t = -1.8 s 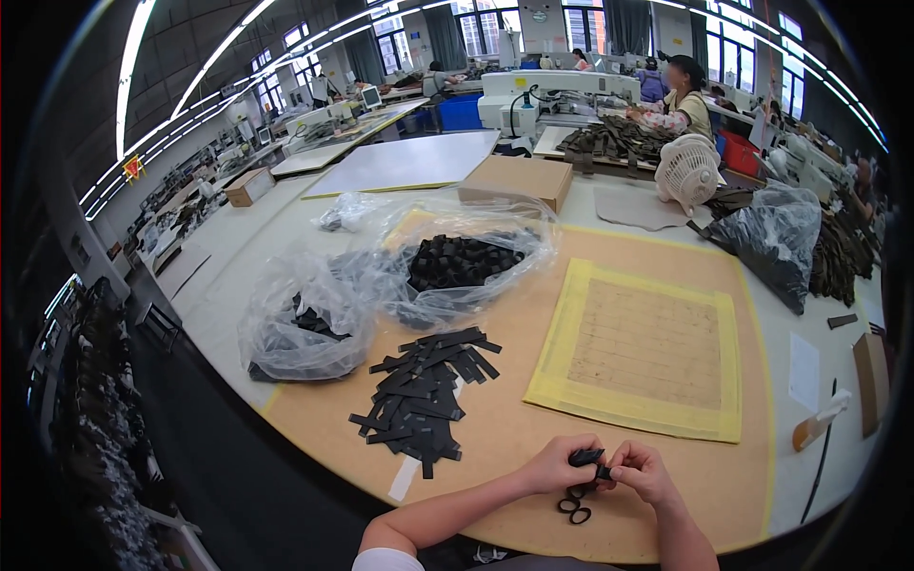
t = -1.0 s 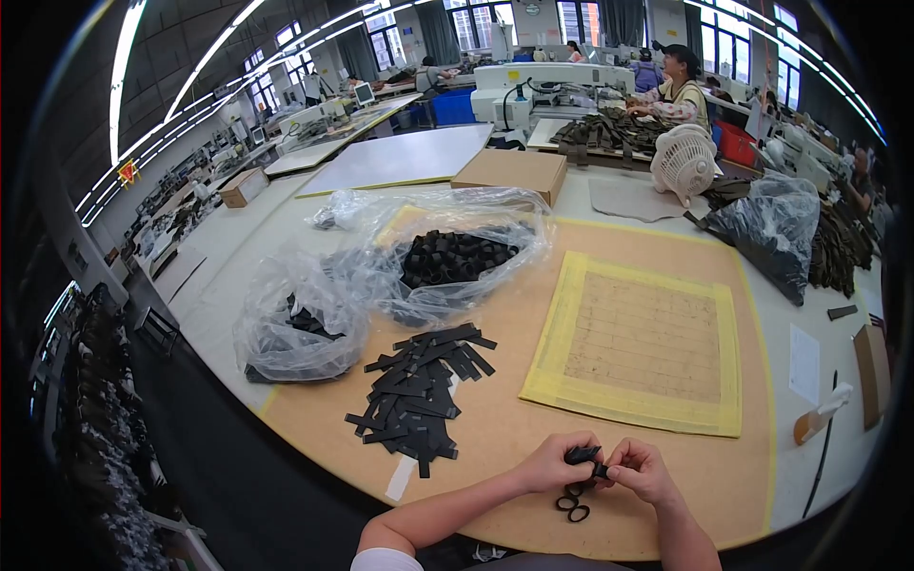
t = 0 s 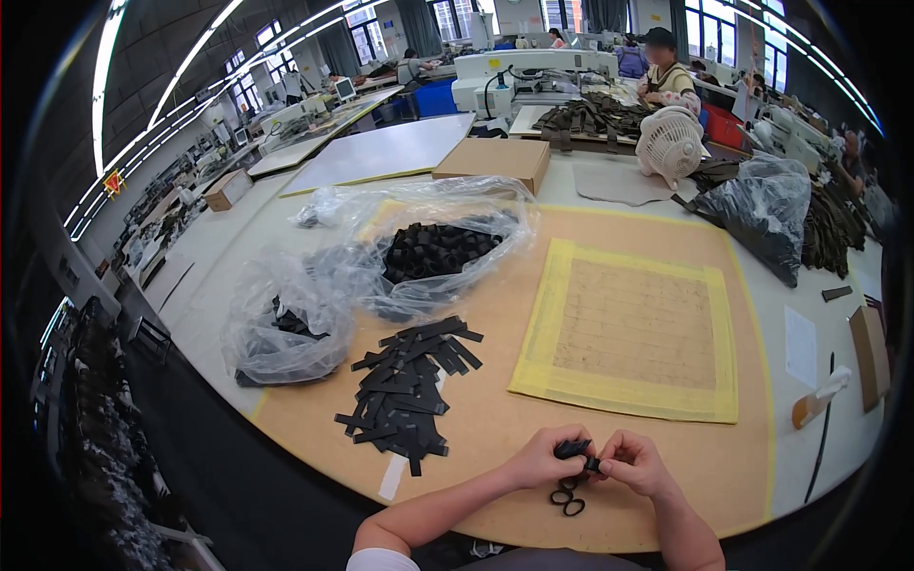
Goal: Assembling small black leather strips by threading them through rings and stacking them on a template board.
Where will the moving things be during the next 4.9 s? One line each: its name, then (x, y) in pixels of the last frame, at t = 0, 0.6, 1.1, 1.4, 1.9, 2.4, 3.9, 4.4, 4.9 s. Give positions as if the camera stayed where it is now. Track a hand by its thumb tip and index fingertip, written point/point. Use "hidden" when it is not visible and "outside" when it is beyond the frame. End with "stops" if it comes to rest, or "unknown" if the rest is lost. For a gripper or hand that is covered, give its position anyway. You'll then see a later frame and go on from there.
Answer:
bundle of black leather strips: (568, 448) (562, 450) (557, 449) (556, 448) (559, 450) (559, 450) (563, 467) (556, 458) (577, 468)
left hand: (581, 462)/(587, 455) (578, 461)/(584, 455) (575, 459)/(580, 453) (574, 458)/(579, 451) (576, 459)/(581, 454) (577, 458)/(580, 455) (582, 479)/(585, 459) (583, 475)/(583, 460) (596, 487)/(596, 471)
right hand: (603, 463)/(607, 460) (598, 467)/(602, 464) (599, 462)/(602, 461) (598, 460)/(601, 458) (595, 459)/(601, 455) (595, 459)/(601, 455) (594, 464)/(588, 469) (593, 471)/(591, 474) (597, 470)/(613, 481)

